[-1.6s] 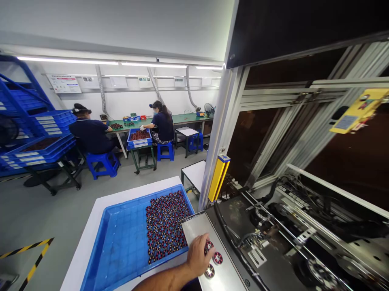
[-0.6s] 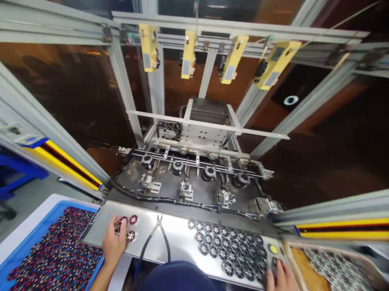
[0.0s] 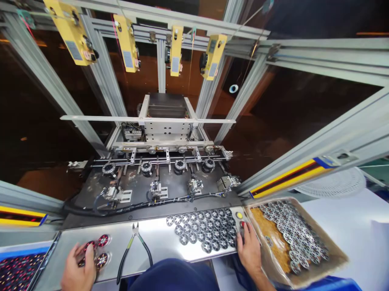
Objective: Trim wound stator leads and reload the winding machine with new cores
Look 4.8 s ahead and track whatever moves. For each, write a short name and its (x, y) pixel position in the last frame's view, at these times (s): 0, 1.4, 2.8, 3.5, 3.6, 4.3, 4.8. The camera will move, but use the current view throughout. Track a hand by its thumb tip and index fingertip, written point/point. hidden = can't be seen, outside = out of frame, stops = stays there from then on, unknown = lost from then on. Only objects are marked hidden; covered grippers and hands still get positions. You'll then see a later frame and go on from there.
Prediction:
left hand: (92, 244)/(78, 242) (87, 240)/(81, 233) (66, 256)/(56, 250) (82, 189)/(81, 186) (95, 178)/(98, 171) (108, 179)/(113, 167) (109, 177)/(109, 167)

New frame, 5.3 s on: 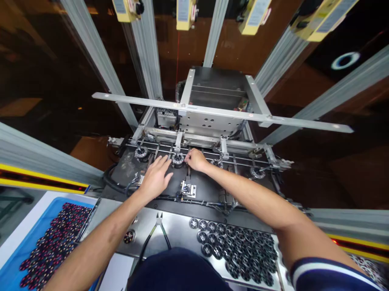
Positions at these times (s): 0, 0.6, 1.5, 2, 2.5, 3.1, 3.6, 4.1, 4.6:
left hand: (170, 172)/(171, 160) (174, 173)/(180, 160) (174, 173)/(175, 176) (174, 185)/(178, 183) (207, 183)/(218, 171) (205, 184)/(219, 170) (241, 185)/(245, 175) (245, 192)/(263, 179) (249, 191)/(264, 177)
right hand: (182, 161)/(184, 157) (180, 152)/(182, 152) (242, 177)/(243, 182) (222, 168)/(223, 166) (218, 160)/(219, 159) (217, 159)/(217, 159) (267, 178)/(268, 177) (263, 175)/(265, 172) (269, 169)/(271, 169)

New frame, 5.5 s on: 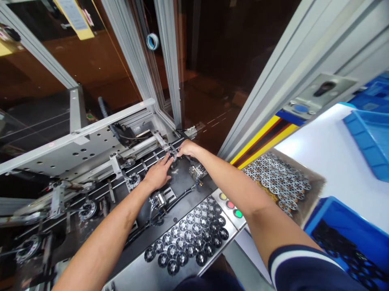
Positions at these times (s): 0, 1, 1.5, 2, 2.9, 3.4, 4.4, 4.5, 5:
left hand: (168, 177)/(174, 159) outside outside outside unknown

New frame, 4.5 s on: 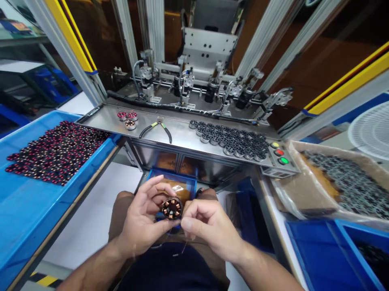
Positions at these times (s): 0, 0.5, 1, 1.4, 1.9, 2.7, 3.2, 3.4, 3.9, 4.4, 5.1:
copper-wound stator: (172, 209) (178, 212) (175, 206) (174, 214) (173, 218) (183, 224) (176, 226) (169, 222) (171, 220) (172, 216) (173, 228)
left hand: (178, 220)/(162, 177) (176, 221)/(165, 184) (177, 223)/(178, 193) (181, 224)/(174, 199) (178, 229)/(175, 203) (192, 257)/(175, 228) (182, 269)/(161, 229) (173, 252)/(164, 207) (176, 236)/(175, 205) (178, 227)/(173, 201) (182, 237)/(181, 214)
right hand: (178, 222)/(186, 230) (184, 228)/(194, 218) (186, 213)/(191, 220) (184, 220)/(187, 217) (187, 227)/(190, 211) (184, 223)/(189, 227) (181, 221)/(186, 230) (185, 221)/(188, 232) (189, 219)/(194, 232) (187, 230)/(190, 235) (194, 234)/(194, 229)

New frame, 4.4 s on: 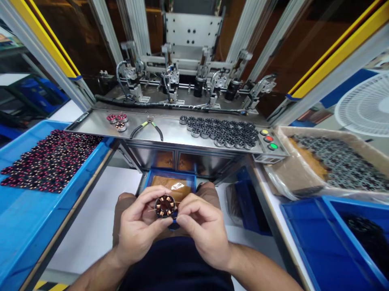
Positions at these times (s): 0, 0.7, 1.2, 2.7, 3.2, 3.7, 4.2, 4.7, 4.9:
copper-wound stator: (165, 207) (165, 218) (167, 221) (167, 211) (172, 203) (170, 207) (167, 207) (169, 209) (171, 213)
left hand: (171, 217)/(165, 193) (174, 225)/(170, 203) (175, 229)/(171, 206) (178, 230)/(162, 197) (163, 214)/(175, 195) (176, 224)/(163, 194) (171, 216)/(162, 196) (167, 220)/(163, 201) (168, 238)/(166, 197)
right hand: (178, 218)/(181, 222) (185, 221)/(182, 215) (184, 227)/(180, 227) (184, 213)/(178, 218) (188, 205)/(183, 213) (177, 195)/(177, 209) (175, 195)/(174, 209) (177, 195)/(177, 207) (184, 207)/(182, 214)

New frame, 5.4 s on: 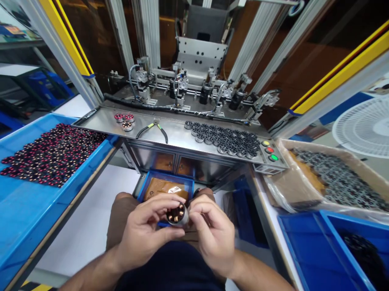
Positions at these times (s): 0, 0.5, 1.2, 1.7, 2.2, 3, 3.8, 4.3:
copper-wound stator: (177, 213) (175, 212) (182, 224) (183, 220) (180, 221) (184, 207) (177, 205) (179, 205)
left hand: (181, 232)/(177, 206) (179, 226)/(167, 190) (177, 214)/(189, 217) (179, 198)/(195, 222) (175, 191)/(195, 219) (181, 219)/(183, 199) (175, 220)/(168, 207) (181, 216)/(183, 192)
right hand: (193, 211)/(190, 221) (186, 206)/(185, 217) (194, 221)/(188, 220) (199, 213)/(192, 218) (197, 208)/(192, 215) (202, 201)/(197, 207) (191, 213)/(170, 217) (193, 220)/(191, 197)

